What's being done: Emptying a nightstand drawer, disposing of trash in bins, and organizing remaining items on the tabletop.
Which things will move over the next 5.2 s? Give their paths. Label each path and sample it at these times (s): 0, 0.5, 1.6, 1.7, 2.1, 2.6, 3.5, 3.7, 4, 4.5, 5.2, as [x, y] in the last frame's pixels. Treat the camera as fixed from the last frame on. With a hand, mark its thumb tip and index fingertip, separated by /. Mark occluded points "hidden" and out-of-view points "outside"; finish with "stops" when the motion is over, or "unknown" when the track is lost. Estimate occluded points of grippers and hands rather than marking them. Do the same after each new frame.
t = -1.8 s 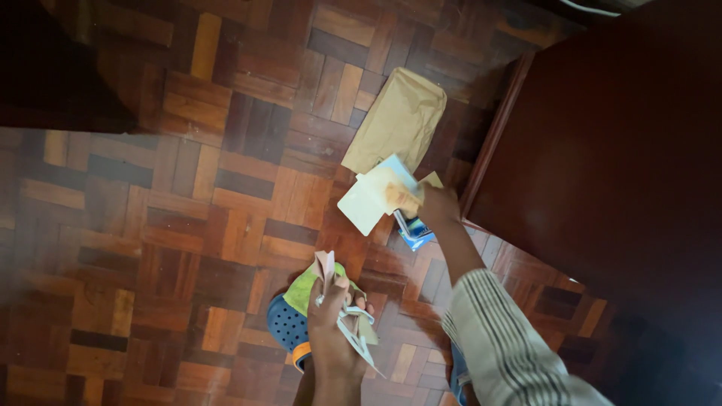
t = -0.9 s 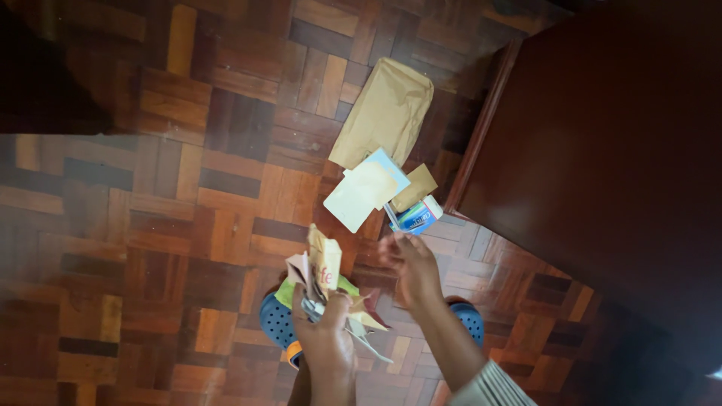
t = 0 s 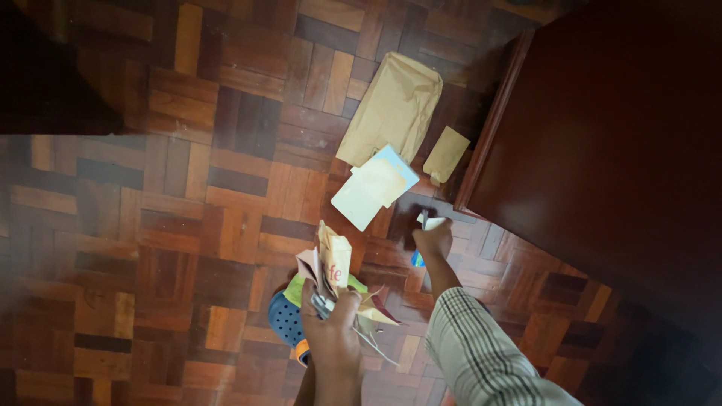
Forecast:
bundle of paper scraps: [323, 295] [315, 290] [294, 294] [289, 295] [289, 293] [286, 296] outside outside hidden hidden hidden
tan wrapper with red lettering: [335, 257] [328, 252] [307, 255] [303, 256] [302, 255] [300, 256] outside outside hidden hidden hidden
small blue box: [424, 241] [434, 176] [412, 184] [411, 189] [398, 207] [385, 209] outside hidden hidden hidden hidden
small brown envelope: [446, 155] [447, 137] hidden hidden hidden hidden hidden hidden hidden hidden hidden
flattened white and pale blue carton: [375, 187] [375, 187] [358, 194] [352, 197] [351, 185] [357, 172] outside hidden hidden hidden hidden
large brown paper bag: [393, 109] [393, 109] [393, 109] [393, 109] [393, 109] [383, 124] outside hidden hidden hidden hidden
left hand: [349, 291]/[323, 271] [342, 288]/[324, 266] [323, 288]/[308, 269] [319, 288]/[305, 268] [320, 287]/[307, 264] [317, 291]/[295, 269] outside outside unknown
right hand: [418, 232]/[446, 218] [428, 158]/[440, 155] [375, 181]/[376, 169] [376, 180]/[375, 172] [385, 183]/[388, 169] [377, 177]/[390, 172] outside outside unknown

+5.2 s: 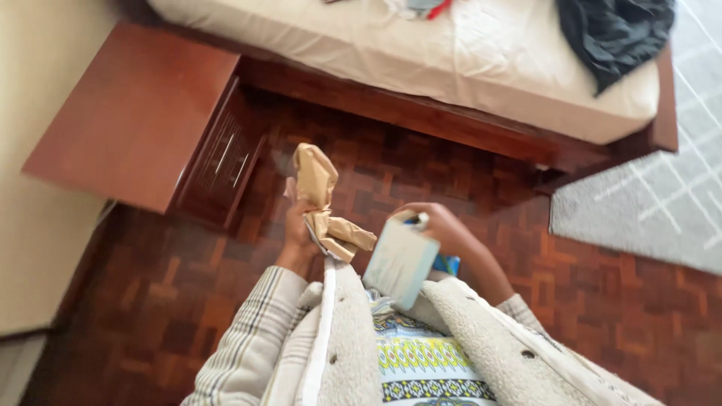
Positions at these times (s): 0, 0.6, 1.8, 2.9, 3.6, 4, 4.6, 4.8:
bundle of paper scraps: [291, 192] [489, 194] outside hidden outside outside outside outside
small blue box: [446, 264] [516, 266] outside outside outside outside outside outside
flattened white and pale blue carton: [400, 262] [526, 225] outside outside outside outside outside outside
large brown paper bag: [323, 203] [505, 215] outside outside outside outside outside outside
left hand: [315, 202]/[323, 197] [494, 215]/[505, 216] outside outside outside outside outside outside
right hand: [402, 239]/[393, 218] [530, 230]/[519, 225] outside outside outside outside outside outside

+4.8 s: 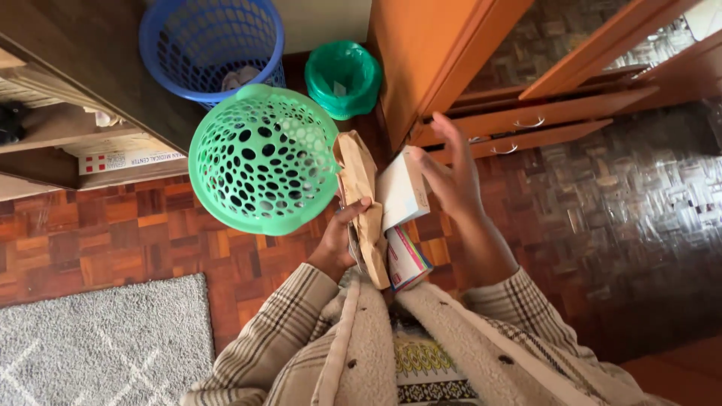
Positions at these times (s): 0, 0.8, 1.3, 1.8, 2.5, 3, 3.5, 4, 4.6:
bundle of paper scraps: [351, 231] [326, 31] [332, 60] [335, 84] [326, 81] hidden hidden hidden hidden
small blue box: [406, 258] [364, 81] [362, 90] [361, 101] hidden hidden hidden hidden hidden
flattened white and pale blue carton: [403, 189] [373, 23] [366, 50] [361, 71] [339, 78] [347, 86] stops
large brown paper bag: [362, 201] [340, 16] [342, 45] [342, 68] [332, 77] [337, 87] stops
thin small stick: hidden hidden hidden hidden hidden hidden hidden [314, 93] [351, 157]
left hand: [364, 200]/[375, 202] [347, 17]/[343, 23] [347, 56]/[353, 60] [348, 79]/[351, 90] [337, 86]/[334, 87] [340, 94]/[338, 95] [343, 87]/[340, 88] [319, 105]/[318, 100] [355, 159]/[341, 155]
right hand: [416, 151]/[438, 116] [354, 66]/[358, 50] [347, 64]/[349, 60] [345, 78]/[346, 83] [333, 96]/[335, 97] [340, 88]/[342, 77] [335, 80]/[331, 73] [324, 96]/[314, 87] [362, 168]/[355, 160]

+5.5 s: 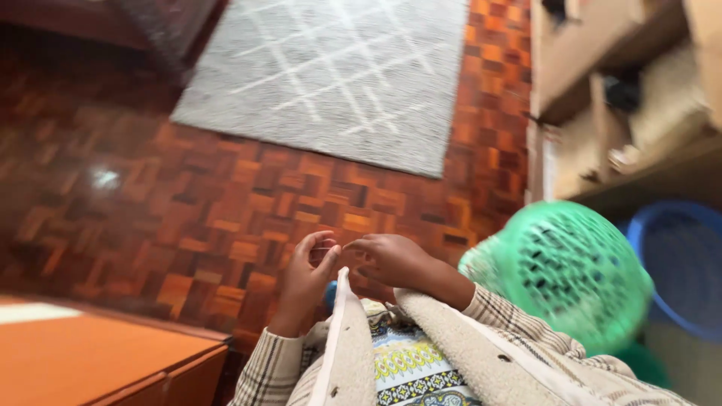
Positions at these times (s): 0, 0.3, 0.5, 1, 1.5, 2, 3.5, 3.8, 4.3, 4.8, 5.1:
thin small stick: [328, 248] [237, 232] hidden hidden hidden hidden hidden hidden hidden outside outside
left hand: [337, 249]/[332, 237] [245, 230]/[240, 220] [209, 223]/[203, 216] [76, 115]/[71, 115] outside outside outside outside outside outside outside
right hand: [363, 272]/[346, 253] [264, 239]/[254, 223] [222, 215]/[213, 203] [102, 109]/[90, 106] outside outside outside outside outside outside outside

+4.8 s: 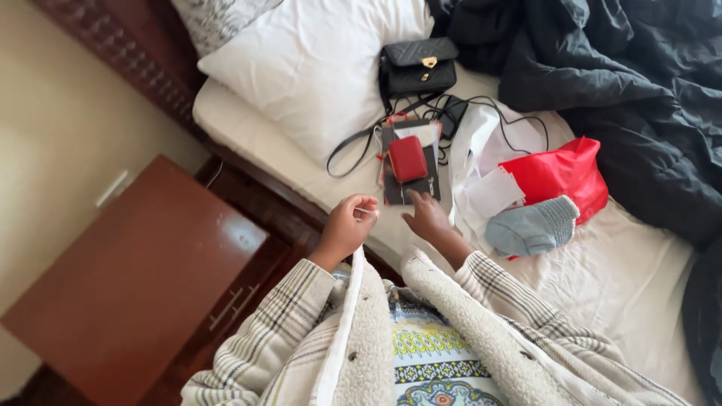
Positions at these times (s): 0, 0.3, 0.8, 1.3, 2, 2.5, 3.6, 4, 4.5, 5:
red wallet: [407, 159] [406, 157] [434, 175] [456, 187] [456, 201] stops
orange sticky note pad: hidden hidden [406, 166] [406, 166] [406, 166] [404, 172] [397, 188] [402, 196] [421, 177] [408, 169]
thin small stick: [364, 210] [345, 176] [365, 182] hidden hidden [391, 163] [392, 157] [392, 154] [384, 161] [379, 161]
left hand: [376, 213]/[373, 203] [360, 179]/[358, 172] [373, 184]/[371, 180] [384, 192]/[382, 188] [394, 184]/[390, 176] [400, 179]/[398, 175] [405, 159]/[398, 170] [408, 172]/[406, 171] [401, 173]/[377, 165] [393, 167]/[384, 168]
right hand: [402, 218]/[406, 192] [389, 174]/[423, 138] [418, 179]/[457, 155] [446, 194]/[480, 167] [427, 184]/[439, 162] [406, 184]/[421, 164] [407, 158]/[405, 168] [418, 166]/[408, 165] [428, 171]/[427, 173] [411, 162]/[416, 165]

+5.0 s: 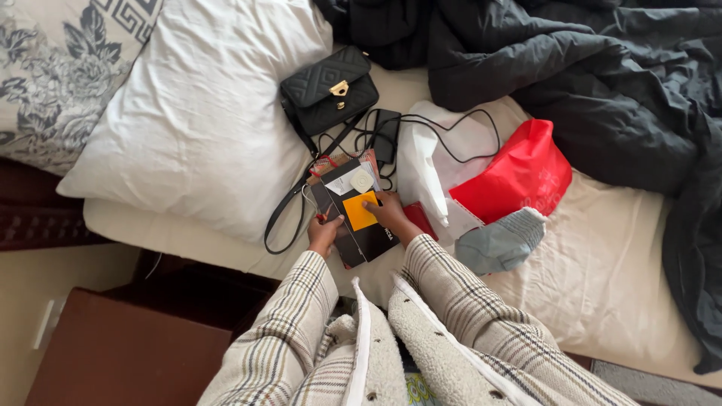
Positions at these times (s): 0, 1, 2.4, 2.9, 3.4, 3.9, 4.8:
orange sticky note pad: [362, 210] [337, 279] outside outside [182, 387] [268, 344] [283, 298]
stack of flat gift bags and papers: [353, 208] [323, 279] outside outside outside outside outside
thin small stick: [327, 211] [294, 283] outside outside outside hidden hidden
left hand: [344, 215]/[335, 215] [317, 288]/[302, 278] outside outside outside [256, 336]/[256, 332] [257, 296]/[262, 292]
right hand: [363, 203]/[369, 200] [338, 276]/[342, 269] outside outside [166, 391]/[171, 391] [255, 336]/[253, 337] [402, 256]/[421, 218]

